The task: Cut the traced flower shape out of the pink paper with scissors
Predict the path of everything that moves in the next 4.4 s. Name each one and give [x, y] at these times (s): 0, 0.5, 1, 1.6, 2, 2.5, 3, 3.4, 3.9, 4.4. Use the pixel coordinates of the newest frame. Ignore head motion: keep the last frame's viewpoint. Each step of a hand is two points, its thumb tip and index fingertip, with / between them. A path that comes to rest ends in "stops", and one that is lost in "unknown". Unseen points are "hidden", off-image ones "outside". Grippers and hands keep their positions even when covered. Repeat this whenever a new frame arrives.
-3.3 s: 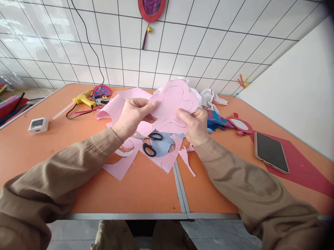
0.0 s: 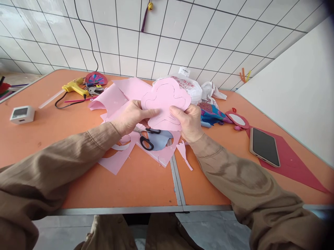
pink paper with traced flower shape: [165, 103] [166, 103] [165, 104] [166, 104] [166, 103] [164, 105] [163, 106] [162, 110] stops
right hand: [167, 106]/[172, 113] [168, 106]/[174, 114] [167, 106]/[173, 113] [168, 106]/[172, 113] [168, 106]/[173, 113] [169, 107]/[173, 114] [167, 107]/[176, 117] [165, 108]/[171, 116] [172, 102]/[180, 116] [173, 103]/[184, 116]

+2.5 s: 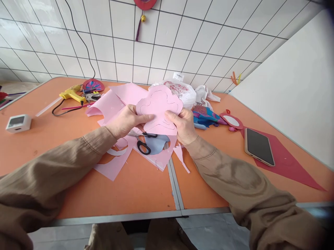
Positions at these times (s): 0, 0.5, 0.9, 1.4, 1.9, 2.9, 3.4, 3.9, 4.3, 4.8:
pink paper with traced flower shape: [159, 110] [159, 111] [158, 114] [158, 115] [158, 115] [156, 113] [154, 117] stops
left hand: [156, 118]/[150, 124] [156, 119]/[150, 123] [157, 110]/[148, 118] [158, 113]/[148, 119] [158, 113]/[149, 118] [156, 110]/[146, 117] [153, 107]/[142, 116] [154, 117]/[152, 118] stops
right hand: [164, 111]/[169, 118] [163, 111]/[171, 121] [160, 113]/[167, 120] [167, 106]/[175, 120] [168, 108]/[179, 120] [160, 112]/[165, 122] [158, 116]/[168, 124] [156, 119]/[165, 127] [154, 122]/[159, 126] [154, 123]/[158, 124]

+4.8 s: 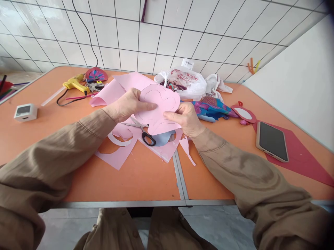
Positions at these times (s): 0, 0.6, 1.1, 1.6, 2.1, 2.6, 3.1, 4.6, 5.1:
left hand: [161, 106]/[159, 106] [154, 84]/[157, 101] [162, 108]/[163, 104] [161, 109]/[161, 105] [162, 109]/[161, 104] [162, 108]/[161, 104] [162, 109]/[164, 103] [162, 109]/[161, 103] [155, 103]/[156, 96]
right hand: [160, 114]/[164, 115] [159, 113]/[163, 114] [157, 116]/[164, 119] [157, 115]/[163, 120] [157, 115]/[163, 120] [157, 116]/[163, 120] [167, 104]/[172, 118] [161, 113]/[170, 119] [175, 95]/[170, 112]

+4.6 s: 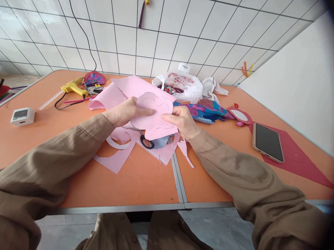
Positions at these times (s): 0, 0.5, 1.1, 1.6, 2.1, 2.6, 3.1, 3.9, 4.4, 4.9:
pink paper with traced flower shape: [154, 115] [152, 109] [143, 90] [130, 76] [140, 75] [158, 101] [157, 108] [156, 111] [155, 116] [161, 107]
black-handled scissors: [143, 137] [143, 137] [142, 131] [148, 123] [164, 102] [192, 54] [212, 46] [208, 45] [187, 68] [193, 67]
left hand: [159, 112]/[159, 107] [153, 106]/[154, 99] [141, 88]/[140, 90] [129, 72]/[126, 71] [136, 71]/[134, 74] [157, 96]/[159, 91] [155, 103]/[159, 99] [156, 107]/[160, 101] [157, 110]/[159, 110] [159, 106]/[155, 110]
right hand: [159, 116]/[168, 122] [172, 98]/[168, 115] [156, 129]/[144, 128] [161, 125]/[149, 125] [162, 115]/[155, 103] [182, 100]/[178, 77] [203, 75]/[184, 85] [180, 85]/[187, 83] [168, 107]/[173, 94] [173, 99]/[176, 91]

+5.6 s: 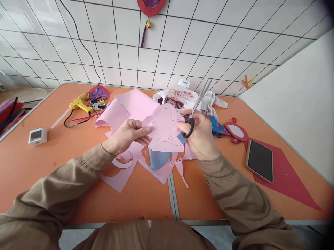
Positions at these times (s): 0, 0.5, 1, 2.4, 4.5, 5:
pink paper with traced flower shape: [164, 128] [163, 129] [163, 129] [155, 142] [155, 135] [154, 137]
black-handled scissors: [193, 112] [192, 113] [191, 113] [178, 121] [189, 113] [177, 123]
left hand: [158, 129]/[153, 136] [155, 122]/[151, 131] [158, 124]/[148, 133] [158, 137]/[154, 138] [157, 133]/[158, 126] [155, 133]/[157, 126]
right hand: [175, 122]/[182, 114] [173, 121]/[181, 115] [173, 122]/[181, 115] [166, 134]/[168, 124] [187, 119]/[172, 116] [178, 132]/[165, 127]

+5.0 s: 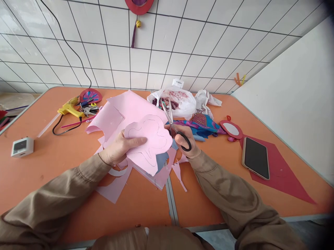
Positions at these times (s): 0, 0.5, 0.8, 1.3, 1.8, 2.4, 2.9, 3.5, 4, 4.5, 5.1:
pink paper with traced flower shape: [148, 142] [147, 145] [146, 139] [146, 138] [146, 138] [146, 139] [146, 138] [145, 138] [143, 138] [141, 138] [139, 138]
left hand: [148, 139]/[151, 130] [151, 141]/[151, 130] [148, 136]/[148, 127] [146, 135]/[147, 127] [147, 135]/[149, 127] [147, 136]/[149, 126] [147, 136]/[148, 126] [147, 134]/[146, 126] [145, 133]/[145, 126] [143, 134]/[144, 127] [141, 134]/[143, 124]
right hand: [173, 136]/[160, 130] [175, 143]/[163, 136] [174, 143]/[167, 142] [169, 143]/[168, 144] [167, 142]/[165, 141] [166, 141]/[164, 142] [165, 141]/[167, 143] [164, 141]/[166, 143] [163, 141]/[167, 144] [163, 143]/[163, 140] [163, 143]/[161, 140]

